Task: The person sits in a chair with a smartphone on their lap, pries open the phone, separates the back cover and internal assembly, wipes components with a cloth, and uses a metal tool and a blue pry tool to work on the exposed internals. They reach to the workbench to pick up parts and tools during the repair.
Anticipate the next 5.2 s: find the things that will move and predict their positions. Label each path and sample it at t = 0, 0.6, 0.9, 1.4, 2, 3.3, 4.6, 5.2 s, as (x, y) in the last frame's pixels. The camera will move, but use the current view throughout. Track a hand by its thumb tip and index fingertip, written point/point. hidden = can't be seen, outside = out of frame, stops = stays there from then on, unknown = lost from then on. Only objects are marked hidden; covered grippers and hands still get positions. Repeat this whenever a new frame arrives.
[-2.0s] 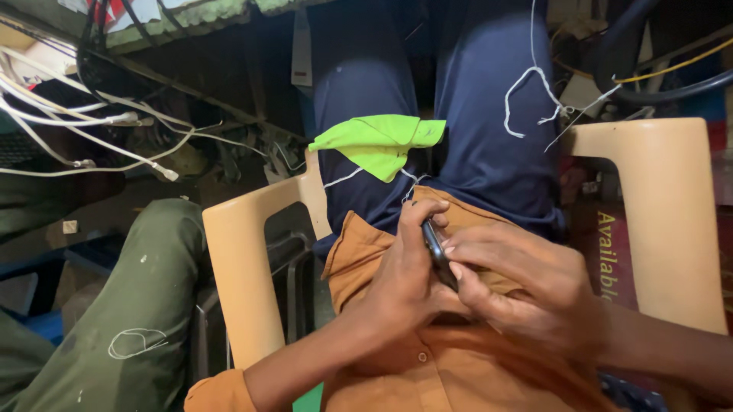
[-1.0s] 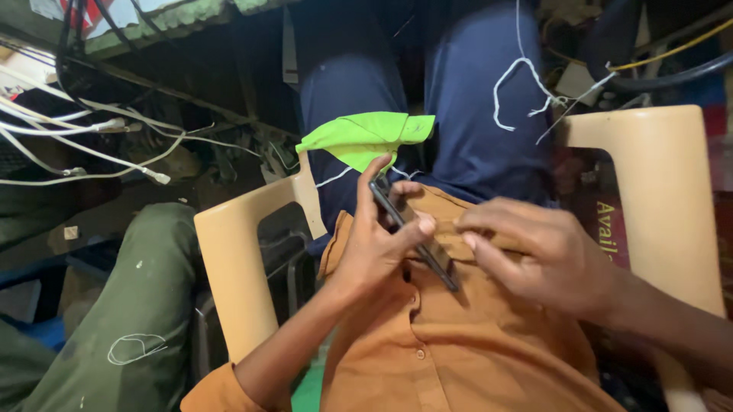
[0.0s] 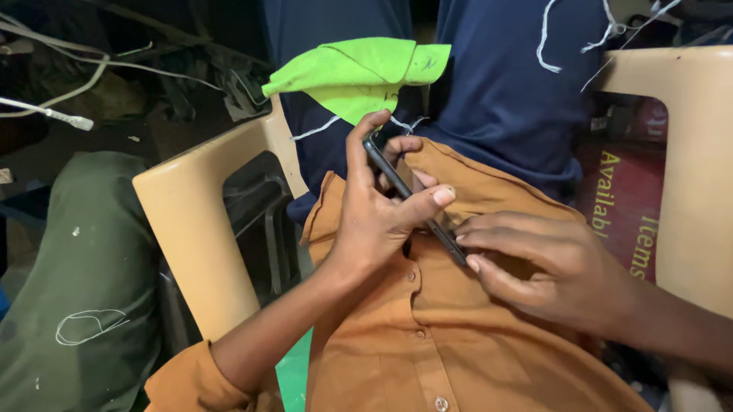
black smartphone: (417, 201) (424, 200) (432, 198) (430, 208) (428, 209) (428, 200) (478, 267) (459, 236)
left hand: (447, 194)/(386, 115) (447, 193)/(387, 114) (456, 191)/(395, 109) (456, 204)/(394, 116) (458, 205)/(395, 118) (446, 217)/(397, 111) (470, 279)/(462, 148) (461, 245)/(448, 131)
right hand: (478, 267)/(467, 238) (474, 260)/(464, 233) (486, 265)/(479, 233) (484, 274)/(483, 249) (489, 275)/(486, 247) (494, 281)/(493, 251) (546, 315)/(532, 271) (550, 320)/(509, 282)

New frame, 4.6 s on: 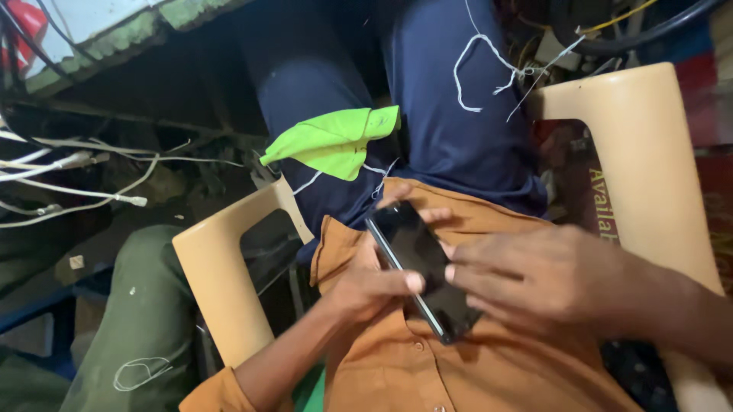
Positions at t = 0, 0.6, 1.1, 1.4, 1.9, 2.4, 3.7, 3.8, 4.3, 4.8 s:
black smartphone: (426, 271) (412, 250) (414, 245) (422, 242) (434, 236) (443, 240) (473, 306) (475, 306) (480, 290) (472, 274)
left hand: (416, 280)/(409, 183) (407, 255)/(399, 172) (409, 248)/(402, 168) (416, 243)/(406, 162) (415, 243)/(408, 162) (419, 269)/(430, 173) (431, 330)/(443, 243) (428, 328)/(454, 258) (452, 339)/(476, 294) (437, 292)/(443, 260)
right hand: (484, 302)/(462, 266) (497, 310)/(456, 281) (483, 312)/(458, 279) (489, 303)/(469, 272) (503, 296)/(477, 266) (508, 306)/(478, 280) (540, 351)/(524, 320) (546, 353)/(527, 319) (532, 321)/(516, 297) (569, 357)/(536, 284)

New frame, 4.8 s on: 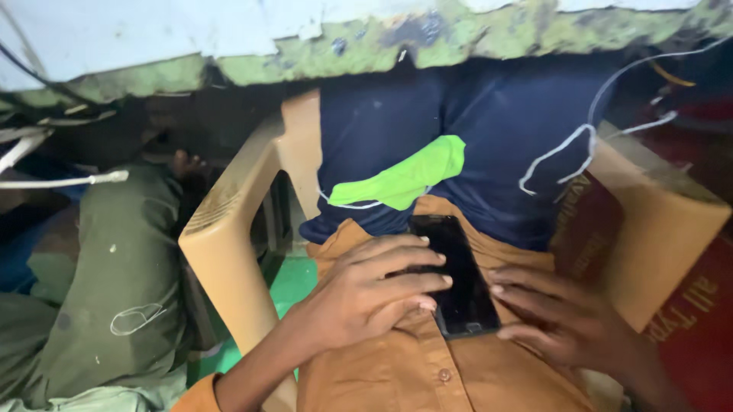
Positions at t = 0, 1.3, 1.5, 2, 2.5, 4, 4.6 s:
black smartphone: (455, 276) (434, 275) (459, 259) (462, 240) (459, 251) (457, 266) (456, 257)
left hand: (429, 305)/(442, 281) (417, 286)/(403, 211) (447, 291)/(422, 196) (464, 276)/(441, 170) (464, 287)/(444, 181) (458, 294)/(448, 186) (462, 286)/(448, 176)
right hand: (500, 339)/(499, 287) (478, 268)/(473, 233) (501, 264)/(491, 226) (494, 248)/(487, 219) (489, 260)/(486, 233) (472, 294)/(466, 236) (468, 286)/(466, 229)

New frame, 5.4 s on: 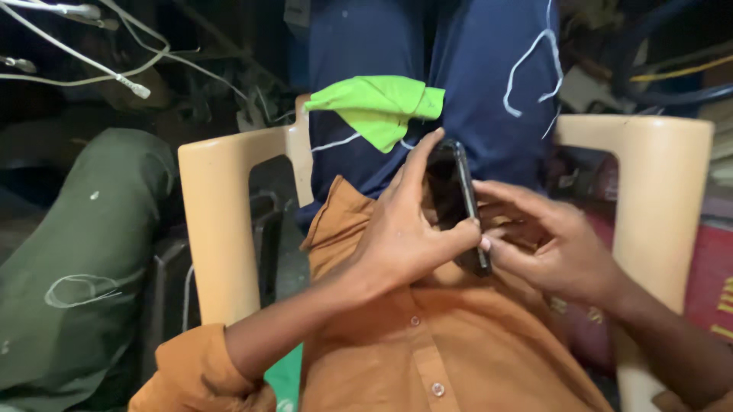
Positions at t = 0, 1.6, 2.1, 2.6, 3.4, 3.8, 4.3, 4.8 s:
black smartphone: (459, 206) (475, 186) (486, 175) (486, 178) (484, 180) (487, 182) (489, 186) (476, 193)
slim pale blue pry tool with blade: hidden hidden (671, 262) (590, 293) (542, 300) (605, 263) (617, 199) (590, 194)
left hand: (471, 227)/(433, 129) (492, 192)/(442, 113) (513, 171)/(438, 111) (512, 179)/(439, 114) (514, 181)/(442, 117) (514, 186)/(446, 119) (510, 193)/(449, 123) (505, 212)/(436, 125)
right hand: (488, 246)/(475, 186) outside (672, 256)/(715, 248) (576, 292)/(593, 289) (530, 303)/(538, 302) (578, 263)/(599, 252) (613, 201)/(629, 185) (601, 192)/(605, 177)

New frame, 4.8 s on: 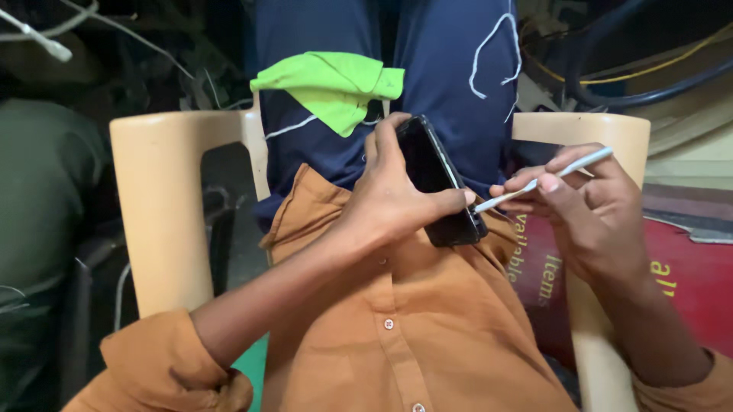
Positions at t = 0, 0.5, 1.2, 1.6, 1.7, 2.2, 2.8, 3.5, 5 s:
black smartphone: (440, 181) (428, 183) (422, 186) (420, 186) (416, 186) (422, 186) (434, 187) (448, 197) (440, 190)
slim pale blue pry tool with blade: (542, 181) (525, 189) (507, 222) (503, 223) (501, 224) (498, 234) (544, 224) (524, 205) (598, 221)
left hand: (468, 198)/(401, 113) (452, 201)/(395, 115) (435, 203)/(388, 112) (429, 200)/(387, 109) (427, 200)/(386, 109) (428, 198)/(390, 109) (436, 204)/(395, 101) (451, 219)/(422, 113) (437, 206)/(421, 108)
right hand: (552, 179)/(554, 165) (526, 194)/(528, 178) (492, 232)/(503, 210) (490, 234)/(501, 211) (487, 237)/(498, 213) (478, 242)/(506, 225) (528, 225)/(570, 217) (502, 211)/(536, 196) (632, 223)/(595, 196)

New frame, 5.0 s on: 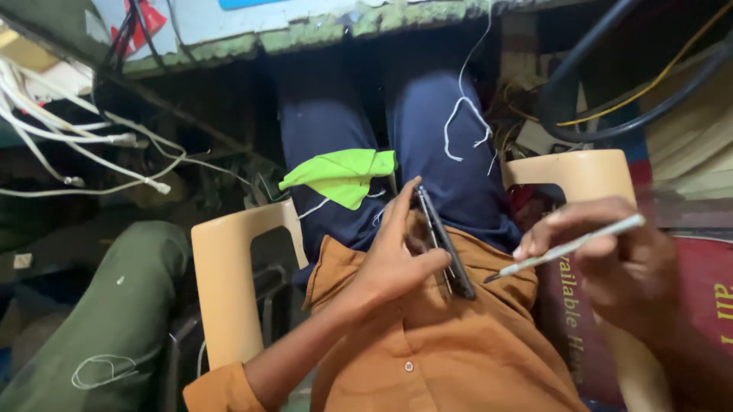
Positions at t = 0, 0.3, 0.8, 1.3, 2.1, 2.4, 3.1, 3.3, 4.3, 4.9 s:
black smartphone: (443, 241) (433, 236) (443, 235) (447, 232) (443, 229) (439, 232) (427, 231) (428, 229) stops
slim pale blue pry tool with blade: (564, 250) (481, 264) (466, 245) (474, 236) (530, 245) (447, 256) (429, 248) (427, 244) (439, 251) (463, 256)
left hand: (443, 256)/(414, 176) (435, 241)/(406, 177) (446, 232)/(408, 178) (424, 242)/(423, 185) (395, 243)/(411, 192) (385, 246)/(408, 195) (386, 248)/(401, 198) (388, 250)/(400, 197) (389, 251)/(400, 197) (390, 241)/(400, 196)
right hand: (588, 247)/(559, 228) (468, 283)/(463, 246) (462, 260)/(456, 209) (469, 244)/(451, 209) (517, 264)/(516, 232) (465, 302)/(453, 277) (444, 293)/(443, 280) (441, 286)/(439, 273) (455, 290)/(447, 270) (476, 308)/(466, 283)

